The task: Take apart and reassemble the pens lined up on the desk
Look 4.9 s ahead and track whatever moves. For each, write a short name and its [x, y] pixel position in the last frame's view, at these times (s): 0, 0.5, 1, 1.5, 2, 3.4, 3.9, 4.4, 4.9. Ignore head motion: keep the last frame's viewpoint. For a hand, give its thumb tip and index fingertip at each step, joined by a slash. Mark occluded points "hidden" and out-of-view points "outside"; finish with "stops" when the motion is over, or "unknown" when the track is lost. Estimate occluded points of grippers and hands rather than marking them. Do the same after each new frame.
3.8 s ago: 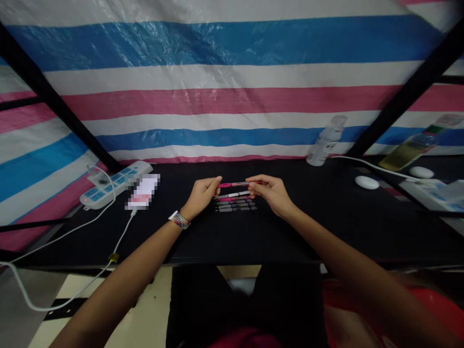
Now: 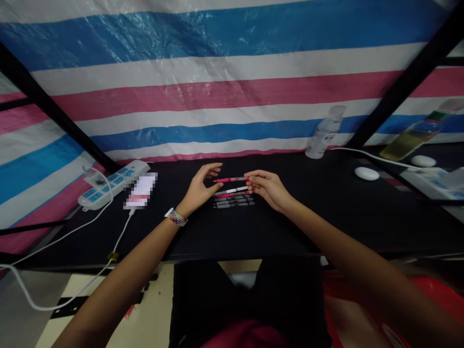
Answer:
pink pen with clear barrel: [231, 180] [232, 178] [233, 178] [233, 175] [235, 173] stops
left hand: [224, 183]/[221, 166] [219, 174]/[221, 183] [223, 180]/[221, 179] stops
right hand: [247, 178]/[245, 176] [246, 178]/[245, 176] [249, 177]/[246, 175] [255, 172]/[247, 169] [259, 170]/[247, 167] stops

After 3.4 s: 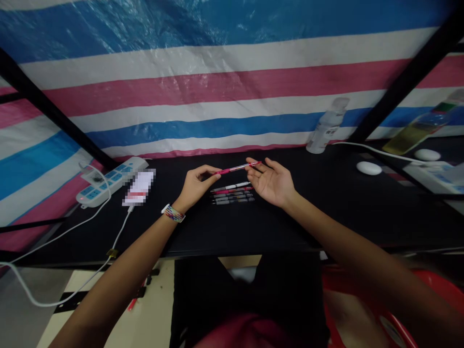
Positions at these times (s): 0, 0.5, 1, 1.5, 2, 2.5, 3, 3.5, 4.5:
pink pen with clear barrel: [236, 168] [235, 169] [235, 169] [236, 170] [236, 170] [233, 170] [232, 181] [231, 185] [231, 180]
left hand: [222, 175]/[222, 171] [222, 174]/[221, 171] [222, 174]/[222, 171] [223, 175]/[222, 172] [223, 176]/[222, 172] [220, 176]/[219, 174] [219, 181]/[221, 180] [219, 183]/[221, 186] [220, 169]/[224, 173]
right hand: [259, 161]/[248, 159] [255, 164]/[249, 161] [255, 162]/[250, 162] [257, 163]/[249, 161] [255, 164]/[249, 162] [247, 168]/[247, 166] [246, 178]/[240, 178] [246, 181]/[239, 184] [243, 175]/[236, 171]

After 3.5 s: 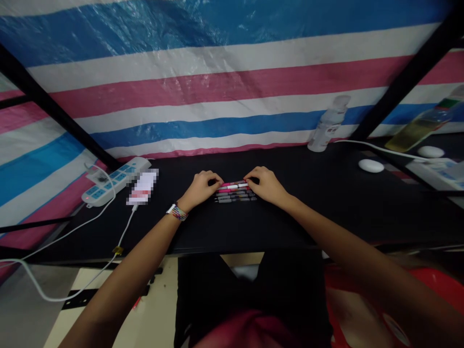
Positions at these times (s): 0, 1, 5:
left hand: [221, 182]/[223, 185] [222, 168]/[226, 172] unknown
right hand: [248, 180]/[241, 182] [245, 174]/[238, 170] unknown

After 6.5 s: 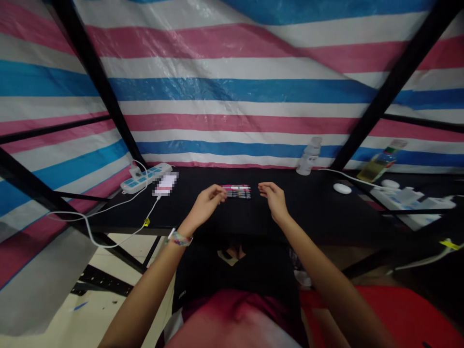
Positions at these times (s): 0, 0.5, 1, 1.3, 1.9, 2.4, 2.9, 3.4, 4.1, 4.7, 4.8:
black and grey pen: [238, 197] [238, 197] [238, 197] [238, 197] [238, 197] [237, 200] [237, 204] [240, 188] [237, 182] stops
left hand: [224, 194]/[227, 195] [226, 175]/[229, 179] [226, 180]/[230, 185] [226, 182]/[230, 186] [227, 190]/[234, 190] [225, 189]/[231, 189] [225, 186]/[230, 187] [234, 184]/[235, 184] [229, 181]/[229, 180] [230, 180]/[227, 186] [230, 180]/[226, 186]
right hand: [261, 185]/[259, 187] [246, 179]/[243, 177] [245, 183]/[241, 183] [244, 185]/[240, 185] [239, 189]/[237, 193] [234, 195]/[237, 201] [237, 206]/[236, 206] [246, 188]/[243, 187] [247, 179]/[246, 181] stops

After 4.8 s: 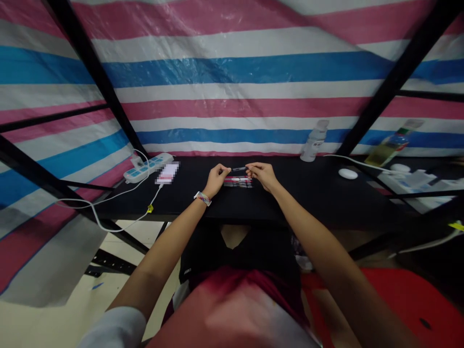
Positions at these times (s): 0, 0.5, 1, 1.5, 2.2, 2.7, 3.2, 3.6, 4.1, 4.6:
left hand: [231, 168]/[227, 174] [230, 167]/[230, 165] [228, 165]/[229, 173] [229, 165]/[226, 171] [224, 161]/[220, 176] [223, 165]/[219, 164] [221, 160]/[217, 169] [221, 163]/[218, 166] [225, 166]/[223, 169] [228, 169]/[225, 166]
right hand: [245, 165]/[246, 166] [244, 163]/[245, 165] [243, 165]/[244, 166] [247, 165]/[248, 166] [250, 167]/[249, 165] [256, 164]/[256, 163] [259, 166]/[258, 162] [259, 166]/[258, 163] [250, 166]/[251, 165] [247, 166]/[248, 167]

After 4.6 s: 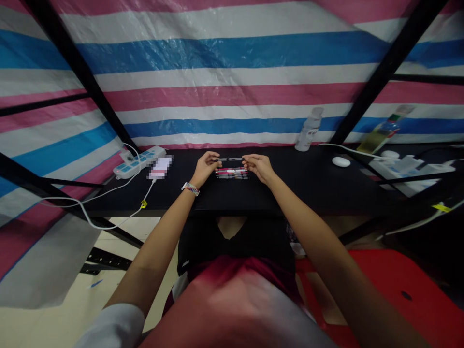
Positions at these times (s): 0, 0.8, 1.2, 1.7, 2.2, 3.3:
right hand: [242, 157]/[243, 158] [242, 157]/[243, 157] [242, 158]/[243, 158] [250, 156]/[242, 152] [250, 155]/[246, 151] [248, 152]/[247, 149]

